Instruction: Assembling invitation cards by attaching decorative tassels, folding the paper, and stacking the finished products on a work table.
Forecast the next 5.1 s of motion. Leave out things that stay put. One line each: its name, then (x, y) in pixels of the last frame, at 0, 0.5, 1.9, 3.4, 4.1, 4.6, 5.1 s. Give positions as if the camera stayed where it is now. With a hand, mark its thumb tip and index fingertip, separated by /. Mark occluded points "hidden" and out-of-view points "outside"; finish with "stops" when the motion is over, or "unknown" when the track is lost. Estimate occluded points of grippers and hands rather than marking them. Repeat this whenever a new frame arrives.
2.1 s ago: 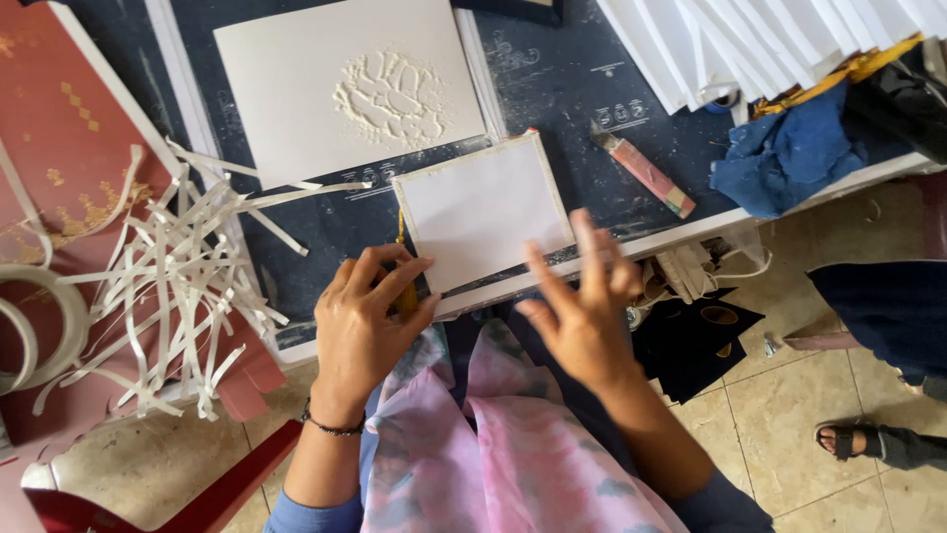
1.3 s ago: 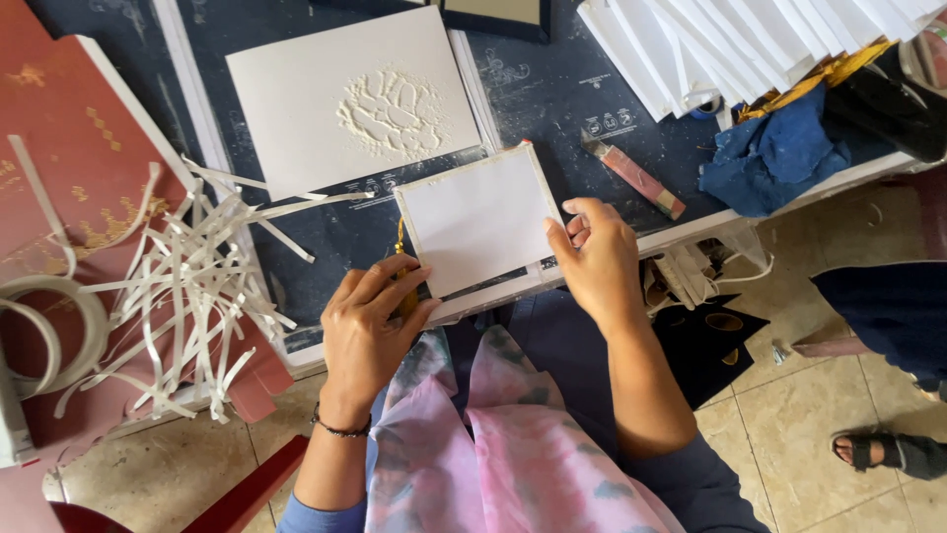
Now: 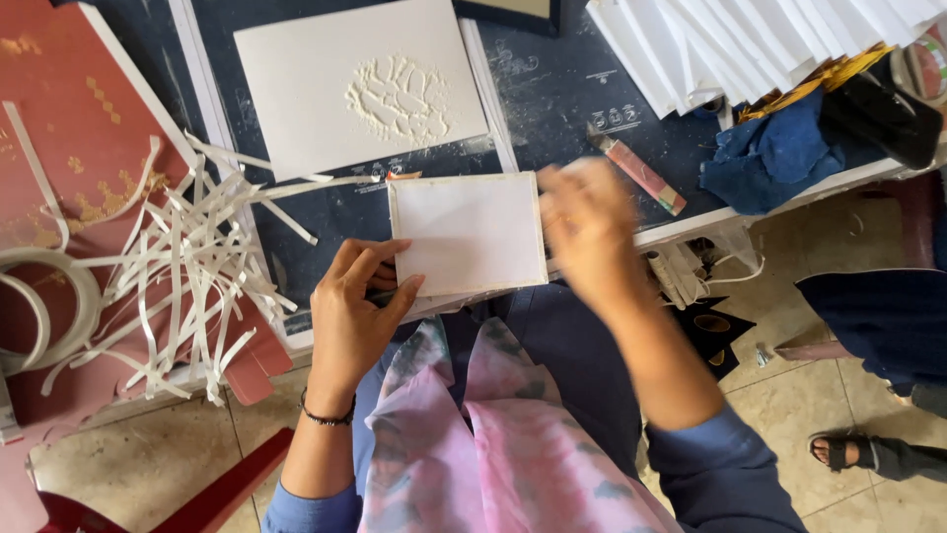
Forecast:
pink craft knife: (639, 170) (642, 188) (617, 285) (493, 252) (487, 253) (488, 250) (489, 244)
left hand: (421, 277)/(406, 245) (453, 297)/(431, 267) (532, 311)/(529, 287) (439, 297)/(426, 290) stops
right hand: (546, 199)/(538, 183) (635, 201)/(637, 174) (589, 295)/(569, 261) (460, 267)/(467, 264) stops

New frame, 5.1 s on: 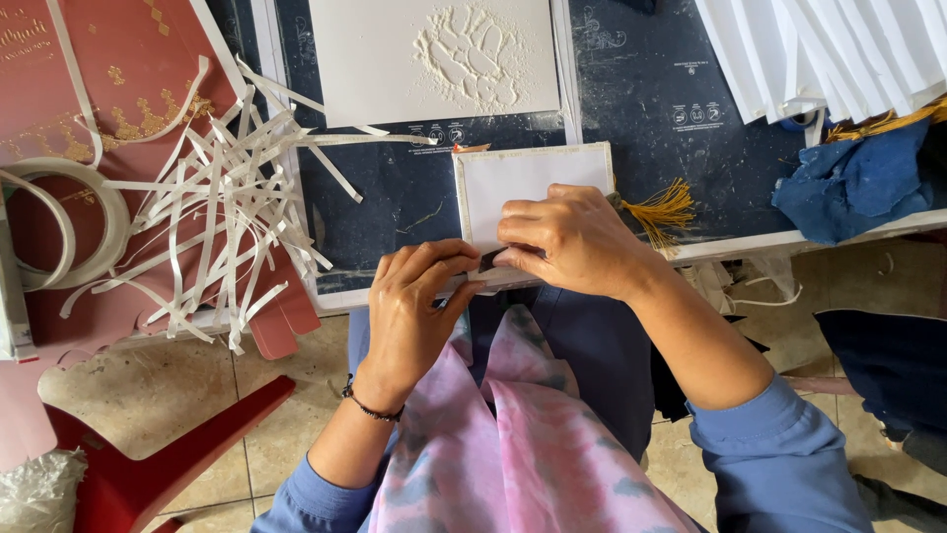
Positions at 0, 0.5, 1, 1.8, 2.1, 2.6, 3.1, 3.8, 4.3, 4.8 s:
pink craft knife: (547, 232) (553, 225) (546, 228) (549, 235) (550, 233) (549, 234) (547, 231) (565, 243) (569, 278) (546, 275)
right hand: (503, 249)/(514, 251) (511, 243)/(525, 244) (498, 253)/(512, 252) (505, 258)/(522, 258) (505, 255)/(522, 253) (501, 255)/(521, 255) (501, 259)/(521, 258) (524, 262)/(545, 260) (522, 289)/(516, 273) (508, 290)/(517, 274)

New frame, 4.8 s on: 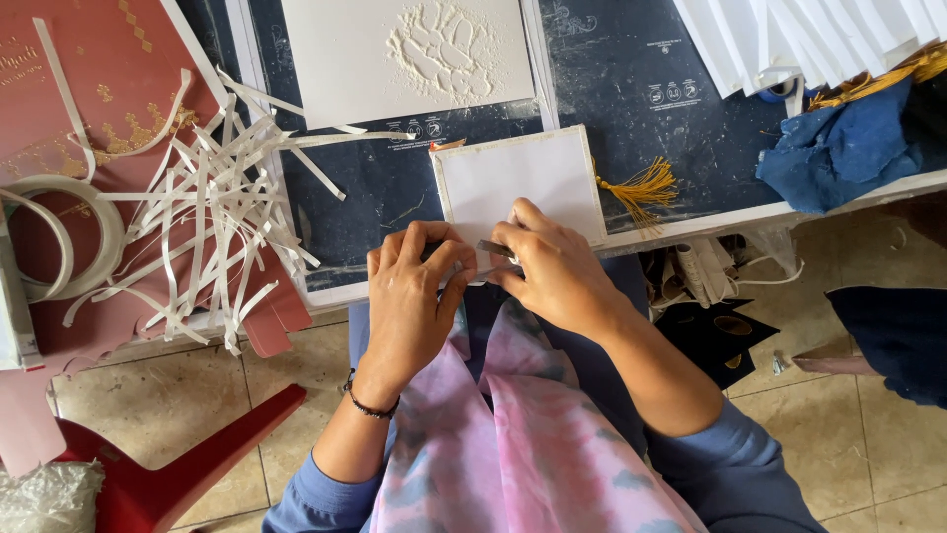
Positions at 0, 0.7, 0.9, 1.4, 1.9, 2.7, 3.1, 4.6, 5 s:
pink craft knife: (533, 261) (633, 247) (647, 249) (655, 249) (677, 255) (645, 269) (644, 267) (492, 272) (487, 271)
white tape backing strip: (485, 274) (528, 267) (535, 266) (538, 266) (544, 265) (575, 250) (575, 249) (432, 296) (430, 296)
left hand: (471, 271)/(466, 273) (471, 273)/(465, 269) (473, 271)/(466, 272) (474, 270)/(466, 273) (518, 276)/(510, 248) (583, 264)/(572, 268) (587, 263)/(574, 268) (468, 361)/(461, 358) (451, 351)/(446, 353)
right hand: (497, 278)/(504, 261) (596, 265)/(597, 249) (603, 262)/(608, 256) (605, 256)/(615, 255) (655, 257)/(656, 244) (624, 271)/(610, 253) (625, 269)/(611, 255) (477, 265)/(499, 274) (484, 270)/(494, 289)

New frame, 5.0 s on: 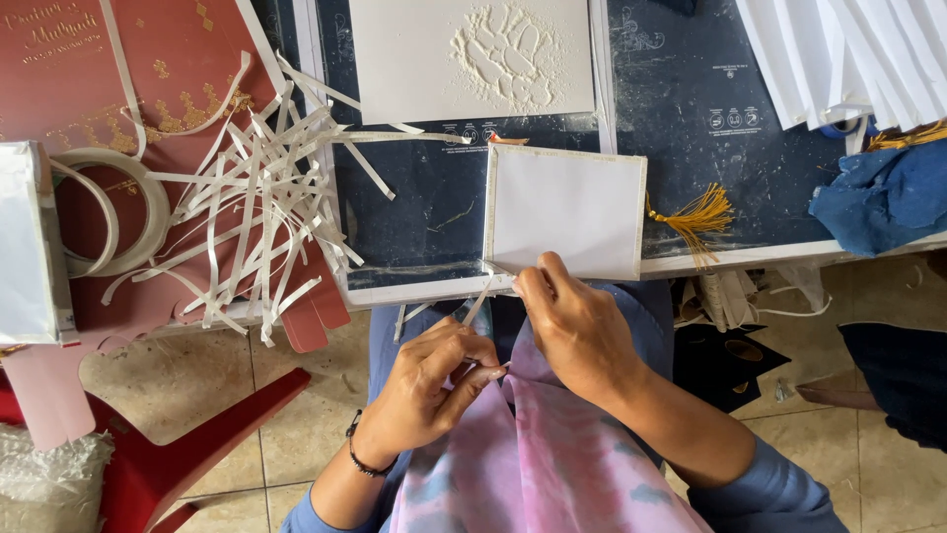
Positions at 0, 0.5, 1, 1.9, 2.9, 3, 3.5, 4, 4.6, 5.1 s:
pink craft knife: (536, 286) (545, 275) (715, 173) (721, 149) stops
white tape backing strip: (476, 306) (127, 266) hidden hidden hidden hidden hidden hidden hidden hidden
left hand: (495, 365)/(489, 366) (154, 294)/(166, 298) (391, 256)/(385, 230) (460, 246)/(452, 243) (502, 270)/(500, 247) stops
right hand: (528, 282)/(537, 303) (536, 274)/(547, 276) (699, 177)/(720, 170) (512, 116)/(531, 71) (522, 308)/(509, 251) (529, 311)/(519, 256) (576, 309)/(563, 259) (505, 161)/(528, 86) (606, 274)/(577, 238) (543, 303)/(519, 265)

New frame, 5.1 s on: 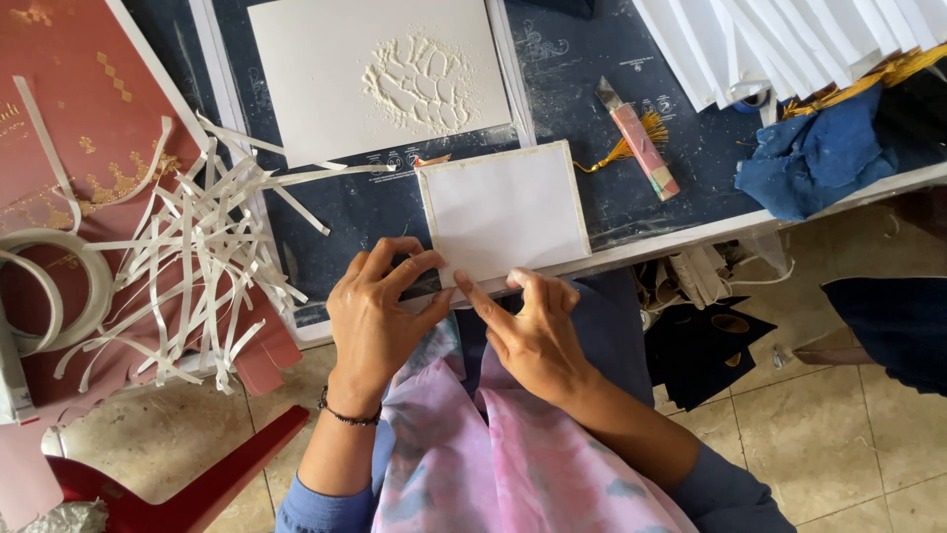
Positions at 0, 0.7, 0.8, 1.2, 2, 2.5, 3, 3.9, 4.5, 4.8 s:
white card with gold tassel: (503, 215) (488, 220) (490, 223) (504, 221) (503, 218) (502, 217) (505, 212) (506, 213) (508, 219) (588, 191)
right hand: (493, 312)/(459, 280) (497, 196)/(499, 131) (466, 176)/(475, 112) (518, 156)/(498, 130) (596, 283)/(577, 245) (521, 299)/(527, 255) (448, 335)/(451, 280) (604, 280)/(614, 243) (574, 213)/(575, 209) (675, 196)/(669, 177)

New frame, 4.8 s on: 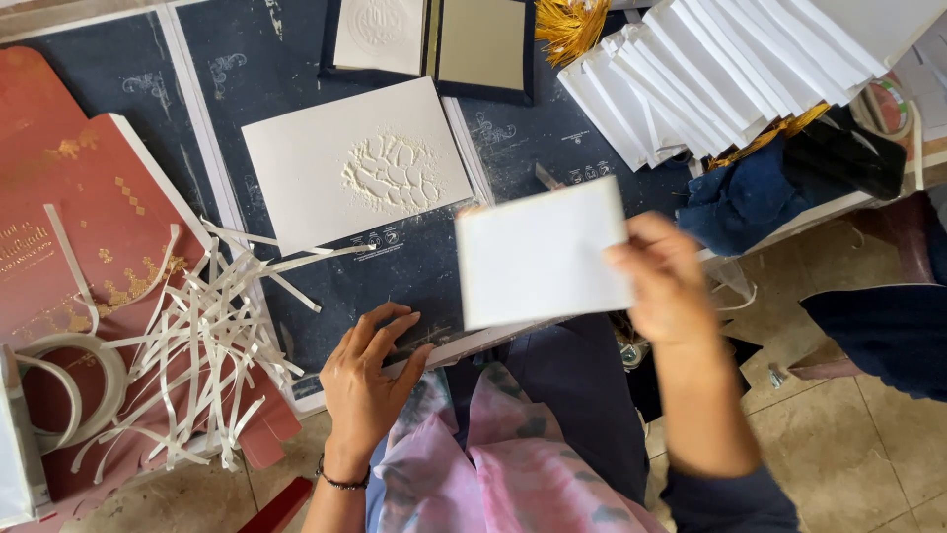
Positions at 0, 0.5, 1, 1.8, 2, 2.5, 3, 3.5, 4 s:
white card with gold tassel: (542, 253) (878, 13) outside hidden hidden hidden hidden hidden hidden
stack of white tasseled cards: (762, 62) (762, 62) (762, 62) outside (776, 3) (778, 5) outside outside outside
left hand: (428, 341)/(416, 321) (415, 332)/(418, 321) (414, 332)/(419, 325) (417, 334)/(423, 321) (422, 341)/(424, 325) outside/(721, 52) outside outside/(713, 5) outside
right hand: (614, 251)/(609, 235) (932, 16)/(936, 9) outside/(923, 48) outside outside outside outside outside outside

